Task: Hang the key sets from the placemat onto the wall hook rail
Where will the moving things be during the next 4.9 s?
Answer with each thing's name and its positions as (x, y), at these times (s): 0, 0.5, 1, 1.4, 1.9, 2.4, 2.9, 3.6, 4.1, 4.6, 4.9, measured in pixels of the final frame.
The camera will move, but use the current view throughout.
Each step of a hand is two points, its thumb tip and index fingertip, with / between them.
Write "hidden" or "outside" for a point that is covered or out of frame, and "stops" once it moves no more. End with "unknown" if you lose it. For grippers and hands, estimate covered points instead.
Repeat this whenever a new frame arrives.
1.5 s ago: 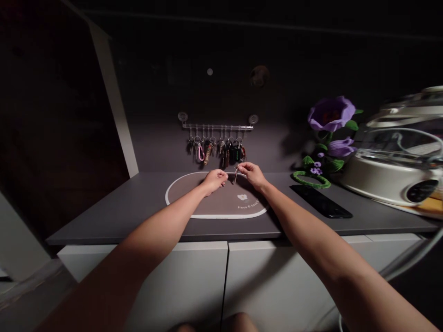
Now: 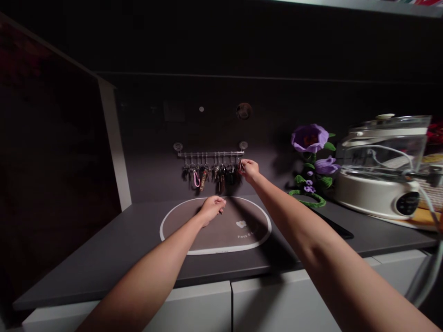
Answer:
key set with pink loop: (195, 179) (195, 179) (195, 179) (195, 179) (195, 179) (195, 179) (195, 179) (201, 176) (203, 168) (205, 155) (205, 163)
key set with tan fob: (203, 180) (203, 180) (203, 180) (203, 180) (203, 180) (203, 180) (203, 180) (208, 183) (207, 177) (208, 166) (206, 175)
key set with brown leather fob: (221, 183) (221, 183) (221, 183) (221, 183) (221, 183) (221, 183) (221, 183) (215, 180) (215, 173) (214, 161) (213, 170)
key set with black and green fobs: (232, 178) (232, 178) (232, 178) (232, 178) (232, 178) (232, 178) (232, 178) (225, 175) (225, 167) (224, 152) (224, 157)
left hand: (226, 202)/(225, 204) (226, 202)/(225, 204) (228, 204)/(225, 196) (225, 204)/(209, 175) (209, 230)/(188, 191) (193, 188)/(180, 177) (193, 165)/(192, 168) (195, 159)/(206, 165) (195, 159)/(202, 160) (199, 148)/(203, 146) (198, 155)/(200, 155)
right hand: (241, 161)/(241, 161) (239, 165)/(239, 164) (241, 169)/(240, 167) (235, 189)/(245, 170) (231, 224)/(242, 185) (240, 177)/(244, 170) (234, 164)/(232, 168) (230, 160)/(223, 164) (231, 158)/(225, 160) (231, 143)/(225, 144) (230, 149)/(223, 151)

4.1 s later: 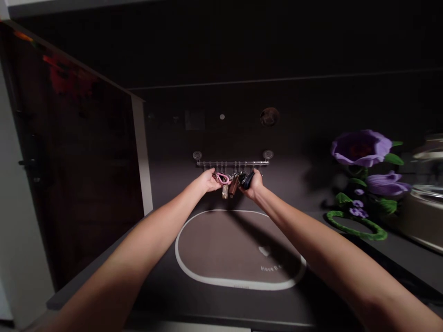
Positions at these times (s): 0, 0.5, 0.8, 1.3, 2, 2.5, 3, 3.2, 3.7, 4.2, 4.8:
key set with red tag: hidden hidden hidden hidden (258, 213) hidden hidden hidden hidden (267, 229) (267, 229)
key set with pink loop: (221, 179) (224, 166) (223, 175) (217, 225) (208, 227) stops
key set with tan fob: (226, 190) (227, 178) (224, 189) (218, 242) (207, 241) stops
key set with brown leather fob: (234, 185) (234, 173) (232, 184) (228, 235) stops
key set with black and green fobs: (246, 181) (245, 165) (245, 172) (249, 224) (251, 241) stops
left hand: (214, 169)/(221, 171) (218, 158)/(222, 157) (217, 166)/(219, 166) (213, 211)/(214, 212) (212, 213)/(209, 220) (203, 212)/(201, 207) (201, 207)/(193, 235) (192, 214)/(188, 246) (189, 212)/(188, 244) (197, 196)/(194, 204) (200, 214)/(201, 216)
right hand: (253, 169)/(245, 172) (253, 154)/(246, 154) (252, 160)/(244, 162) (245, 206)/(243, 211) (252, 213)/(257, 222) (266, 212)/(265, 211) (251, 212)/(265, 245) (269, 214)/(276, 250) (264, 213)/(272, 248) (211, 196)/(212, 209) (211, 212)/(209, 212)

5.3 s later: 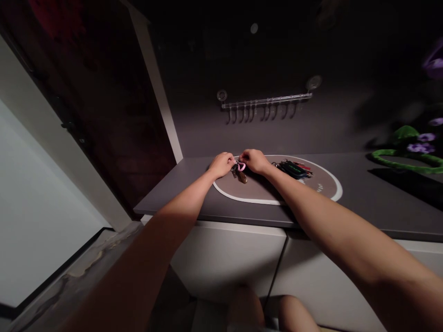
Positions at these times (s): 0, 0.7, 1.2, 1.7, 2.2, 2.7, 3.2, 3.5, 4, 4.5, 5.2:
small black key set: (233, 166) (234, 159) (233, 156) (234, 153) (236, 131) (229, 120) (226, 124) (230, 127) stops
left hand: (235, 161)/(234, 163) (237, 152)/(235, 155) (234, 147)/(231, 150) (235, 146)/(232, 150) (224, 147)/(226, 152) (224, 148)/(227, 153) (225, 148)/(228, 153) (225, 148)/(228, 153) (226, 149)/(229, 154) (229, 156)/(231, 157) (232, 161)/(232, 164)
right hand: (242, 160)/(240, 160) (240, 159)/(238, 158) (236, 152)/(235, 152) (236, 149)/(237, 151) (238, 128)/(239, 129) (233, 116)/(233, 115) (231, 120)/(230, 119) (232, 122)/(232, 121) (236, 128)/(236, 125) (241, 139)/(240, 139) (241, 158)/(238, 159)

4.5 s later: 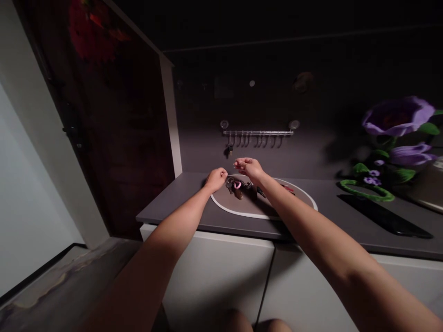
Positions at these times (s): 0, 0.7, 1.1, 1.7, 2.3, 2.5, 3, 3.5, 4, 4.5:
key set with pink loop: (237, 184) (237, 184) (234, 186) (235, 184) (236, 183) (237, 182) (238, 179) (241, 167) (239, 152) (237, 151)
left hand: (226, 174)/(228, 175) (228, 179)/(228, 181) (227, 176)/(227, 179) (227, 169)/(228, 171) (226, 165)/(228, 167) (227, 165)/(229, 168) (229, 164)/(229, 167) (230, 172)/(231, 175) stops
right hand: (238, 161)/(237, 161) (237, 177)/(234, 178) (235, 177)/(233, 178) (234, 174)/(233, 174) (232, 170)/(231, 170) (232, 170)/(232, 171) (235, 166)/(234, 168) (239, 153)/(240, 156) (240, 141)/(241, 141) (239, 141)/(239, 141)

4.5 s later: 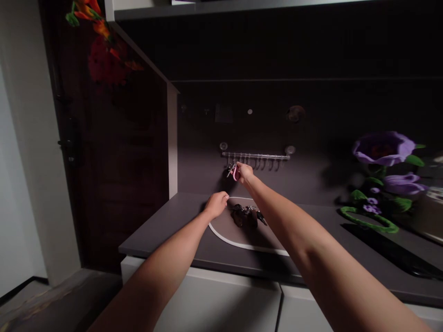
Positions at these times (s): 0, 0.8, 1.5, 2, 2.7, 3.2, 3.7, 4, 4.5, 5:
small silver key set: hidden hidden hidden (234, 207) (234, 207) (236, 205) (234, 197) (235, 197) (235, 196) (239, 199)
left hand: (227, 196)/(229, 202) (227, 196)/(229, 201) (231, 205)/(233, 204) (232, 210)/(235, 209) (229, 206)/(231, 208) (228, 199)/(230, 202) (228, 193)/(229, 195) (230, 194)/(231, 196) (229, 195)/(230, 196) (232, 200)/(233, 202)
right hand: (237, 162)/(238, 163) (236, 169)/(236, 169) (242, 190)/(241, 189) (243, 203)/(241, 201) (243, 204)/(241, 203) (242, 203)/(239, 201) (238, 203)/(237, 199) (234, 204)/(237, 198) (240, 199)/(239, 199) (242, 195)/(241, 195)

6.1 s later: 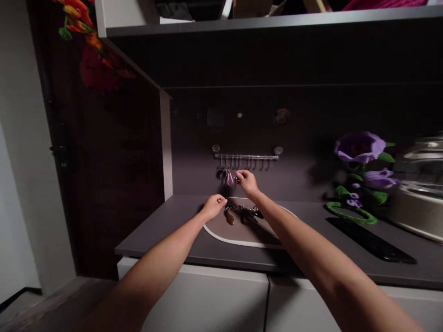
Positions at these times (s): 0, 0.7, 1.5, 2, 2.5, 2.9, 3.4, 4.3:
small silver key set: (235, 180) (233, 167) (234, 171) stops
left hand: (228, 200)/(226, 203) (227, 201)/(227, 204) (225, 201)/(224, 203) (223, 204)/(224, 203) (227, 203)/(229, 202) (229, 204)/(231, 207) (228, 200)/(231, 203) (232, 192)/(231, 194)
right hand: (236, 173)/(235, 174) (234, 158)/(231, 159) (235, 166)/(235, 165) (237, 177)/(239, 176) (239, 199)/(238, 196) (238, 201)/(234, 198) (235, 203)/(233, 201) (234, 196)/(232, 197)

